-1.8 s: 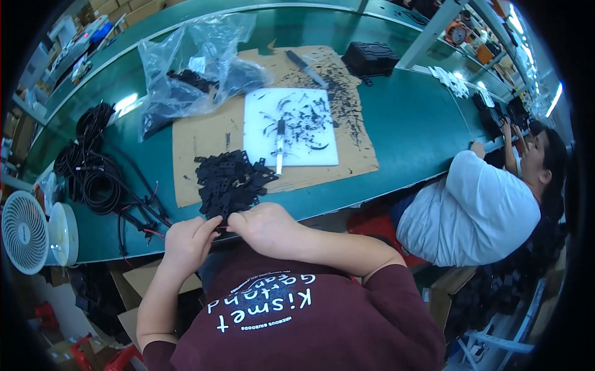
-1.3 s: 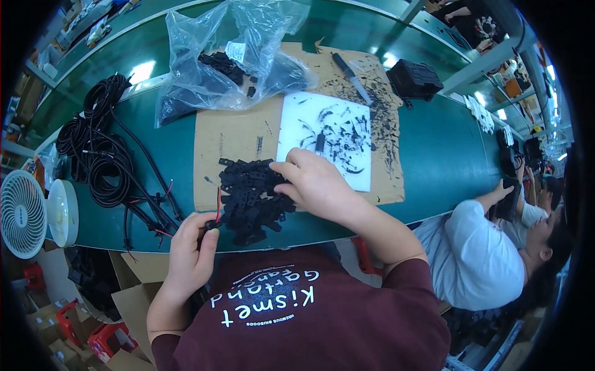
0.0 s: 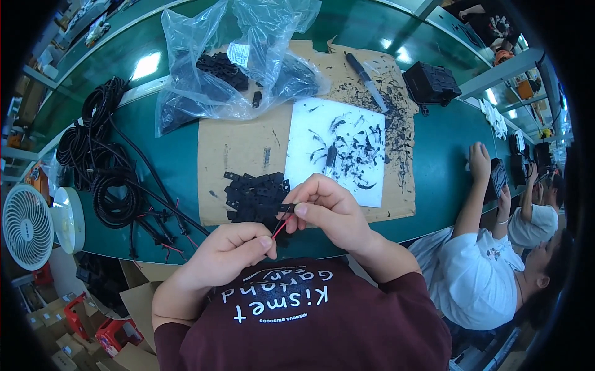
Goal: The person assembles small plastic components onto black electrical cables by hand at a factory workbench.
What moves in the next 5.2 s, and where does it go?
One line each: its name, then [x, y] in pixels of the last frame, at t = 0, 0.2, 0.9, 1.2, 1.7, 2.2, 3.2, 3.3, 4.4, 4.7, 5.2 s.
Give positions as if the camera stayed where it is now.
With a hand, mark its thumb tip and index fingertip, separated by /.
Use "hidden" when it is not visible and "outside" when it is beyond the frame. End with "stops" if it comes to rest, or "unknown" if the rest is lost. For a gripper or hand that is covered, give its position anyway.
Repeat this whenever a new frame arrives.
coiled black cable with red wire end: [118, 199] [115, 198] [128, 182] [128, 182] [127, 182] [135, 180] [126, 182] [123, 183] [120, 189] [129, 190] [134, 187]
small black plastic bracket: [287, 208] [287, 211] [282, 199] [281, 197] [281, 197] [274, 202] [257, 220] [255, 220] [246, 239] [253, 240] [263, 229]
left hand: [267, 239]/[271, 254] [259, 231]/[264, 251] [260, 219]/[284, 225] [268, 223]/[285, 215] [275, 225]/[283, 213] [266, 227]/[276, 222] [255, 232]/[236, 186] [256, 233]/[236, 185] [259, 256]/[254, 238] [270, 256]/[258, 242] [276, 246]/[271, 222]
right hand: [299, 207]/[296, 204] [298, 214]/[296, 209] [292, 205]/[290, 196] [293, 205]/[292, 196] [290, 208]/[293, 200] [282, 214]/[284, 205] [274, 219]/[268, 214] [275, 220]/[269, 216] [276, 249]/[267, 239] [283, 251]/[274, 239] [287, 234]/[286, 231]

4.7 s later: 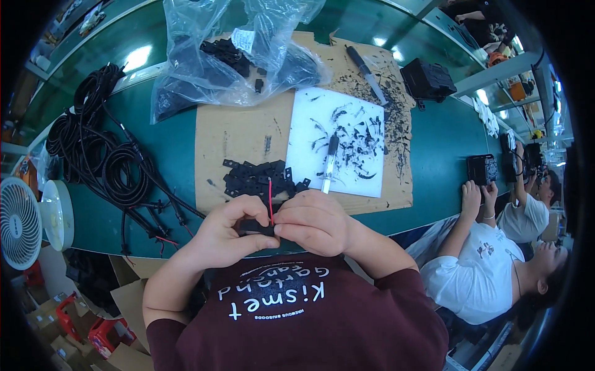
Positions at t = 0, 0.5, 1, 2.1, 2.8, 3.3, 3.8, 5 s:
coiled black cable with red wire end: [125, 173] [132, 169] [147, 161] [147, 147] [145, 159] stops
small black plastic bracket: [258, 227] [268, 216] [278, 190] [292, 183] [288, 189] [297, 198] [300, 200] [288, 210]
syringe with black glue: [329, 164] [329, 164] [329, 164] [369, 214] [361, 227] [365, 228] [366, 232] [355, 239]
left hand: [275, 243]/[263, 229] [281, 233]/[276, 208] [271, 198]/[274, 198] [295, 196]/[291, 190] [291, 209]/[280, 195] [291, 207]/[281, 194] [291, 207]/[284, 195] [283, 205]/[282, 205]
right hand: [289, 238]/[280, 225] [293, 220]/[293, 217] [328, 212]/[333, 178] [404, 277]/[375, 249] [401, 284]/[365, 256] [405, 283]/[369, 254] [408, 285]/[372, 259] [392, 295]/[365, 270]

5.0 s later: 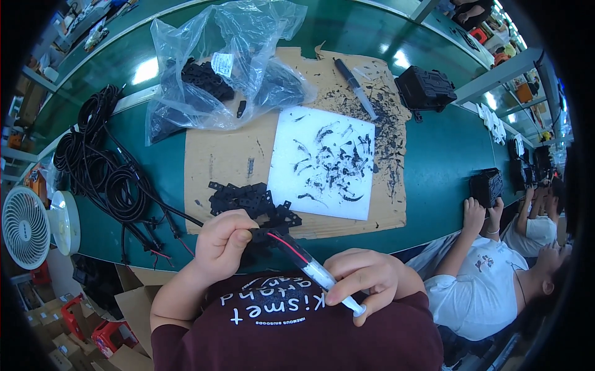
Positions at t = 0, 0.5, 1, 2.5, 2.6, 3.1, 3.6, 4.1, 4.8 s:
coiled black cable with red wire end: [127, 193] [126, 196] [115, 202] [446, 192] [438, 69] [421, 69] [444, 209] stops
coiled black cable with red wire end: hidden hidden hidden [87, 188] [87, 188] [93, 179] [101, 192] [107, 204] [101, 205]
small black plastic bracket: [259, 236] [260, 224] [256, 206] [445, 58] [433, 59] [421, 62] hidden hidden hidden
syringe with black glue: [316, 271] [319, 264] [312, 194] [296, 230] stops
left hand: [253, 232]/[255, 230] [248, 226]/[250, 219] [248, 219]/[244, 204] [337, 266]/[344, 246] [274, 234]/[276, 218] [94, 183]/[97, 174] [115, 236]/[112, 230] [200, 289]/[199, 246] [194, 217]/[196, 215]
right hand: [359, 325]/[329, 300] [353, 313]/[325, 285] [294, 246]/[287, 212] [453, 85]/[454, 80] [445, 86]/[447, 80] [418, 78]/[419, 69] [267, 188]/[253, 154] [242, 263]/[235, 248] [217, 173]/[228, 169]

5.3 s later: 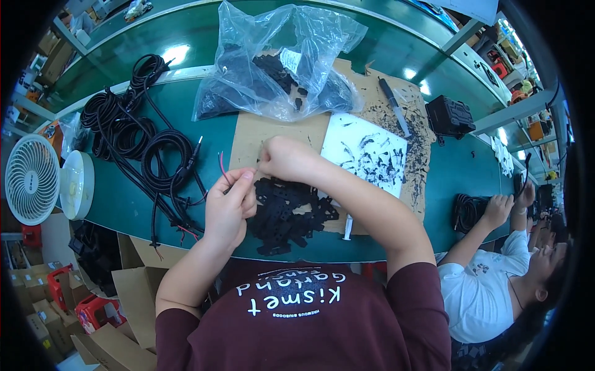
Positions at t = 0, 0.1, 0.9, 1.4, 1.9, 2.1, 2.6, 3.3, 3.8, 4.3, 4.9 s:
coiled black cable with red wire end: [168, 160] [168, 160] [202, 151] [200, 153] [202, 156] [206, 156] [205, 159] [200, 158] [197, 158] [200, 156] [213, 157]
small black plastic bracket: hidden [277, 169] [329, 186] [318, 204] [321, 207] [321, 208] [317, 210] [307, 207] [282, 222] [285, 236] [288, 235]
left hand: [248, 173]/[253, 172] [250, 175]/[255, 172] [278, 199]/[292, 190] [299, 224]/[314, 222] [306, 228]/[317, 222] [306, 226]/[313, 219] [307, 227]/[311, 220] [285, 230]/[286, 210] [283, 233]/[273, 197] [286, 245]/[286, 229] [296, 247]/[293, 228]
right hand: [264, 171]/[275, 165] [267, 160]/[278, 159] [334, 192]/[327, 189] [330, 206]/[322, 192] [328, 218]/[322, 198] [330, 218]/[326, 197] [323, 218]/[322, 206] [318, 211]/[316, 204] [302, 221]/[302, 215] [309, 236]/[302, 231] [307, 245]/[311, 239]

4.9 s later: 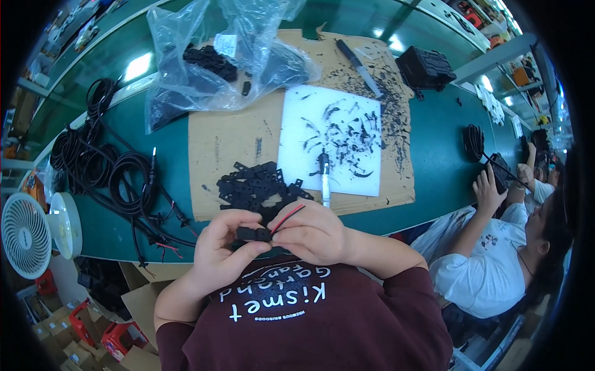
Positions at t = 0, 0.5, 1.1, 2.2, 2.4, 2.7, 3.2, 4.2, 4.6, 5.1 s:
coiled black cable with red wire end: [133, 184] [136, 182] [144, 179] [143, 180] stops
small black plastic bracket: [254, 235] [269, 191] [282, 177] [280, 201] [276, 201] [274, 191] [284, 201] [289, 206] [291, 209] [293, 216]
syringe with black glue: [325, 183] [325, 183] [356, 208] [347, 232] [345, 237] [352, 238] [353, 242] [354, 244] [353, 247] [353, 257]
left hand: [265, 246]/[258, 226] [260, 200]/[268, 194] [288, 184]/[285, 174] [288, 202]/[279, 185] [287, 206]/[275, 195] [283, 207]/[273, 199] [282, 209]/[273, 197] [284, 210]/[276, 198] [283, 212]/[277, 199] [286, 215]/[282, 203]
right hand: [278, 241]/[278, 236] [329, 230]/[324, 196] [369, 274]/[354, 235] unknown

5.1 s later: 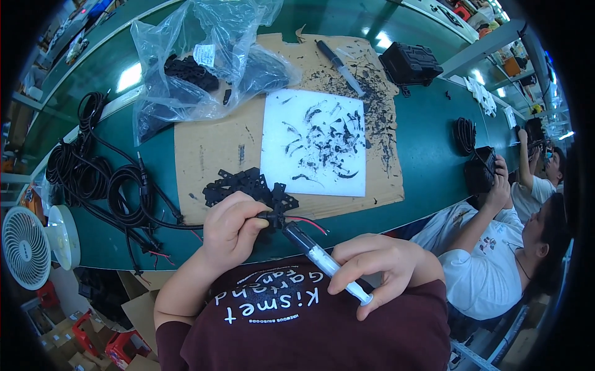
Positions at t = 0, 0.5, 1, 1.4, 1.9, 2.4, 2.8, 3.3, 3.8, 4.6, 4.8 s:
coiled black cable with red wire end: [132, 195] [132, 195] [133, 196] [130, 196] [119, 202] [115, 202] [136, 193] [409, 182] [413, 176] [418, 174] [421, 177]
small black plastic bracket: [275, 220] [271, 221] [266, 221] [265, 219] [264, 210] [198, 137] [261, 78] [519, 46] [472, 41] [415, 45] hidden
syringe with black glue: [324, 261] [324, 263] [318, 263] [313, 220] [307, 194] stops
left hand: [268, 219]/[264, 208] [265, 220]/[262, 209] [259, 219]/[258, 214] [256, 219]/[256, 214] [258, 222]/[246, 213] [147, 182]/[147, 178] [113, 184]/[109, 152] [395, 185]/[381, 156] [314, 243]/[317, 229] [109, 163]/[113, 149] [98, 155]/[98, 145]
right hand: [364, 316]/[333, 289] [364, 318]/[333, 292] [357, 319]/[328, 293] [329, 268]/[313, 242] [264, 232]/[260, 214] [201, 185]/[205, 179] [246, 151]/[258, 140] [502, 68]/[503, 68] [424, 68]/[420, 63] [429, 81]/[434, 78] [441, 83]/[444, 79]

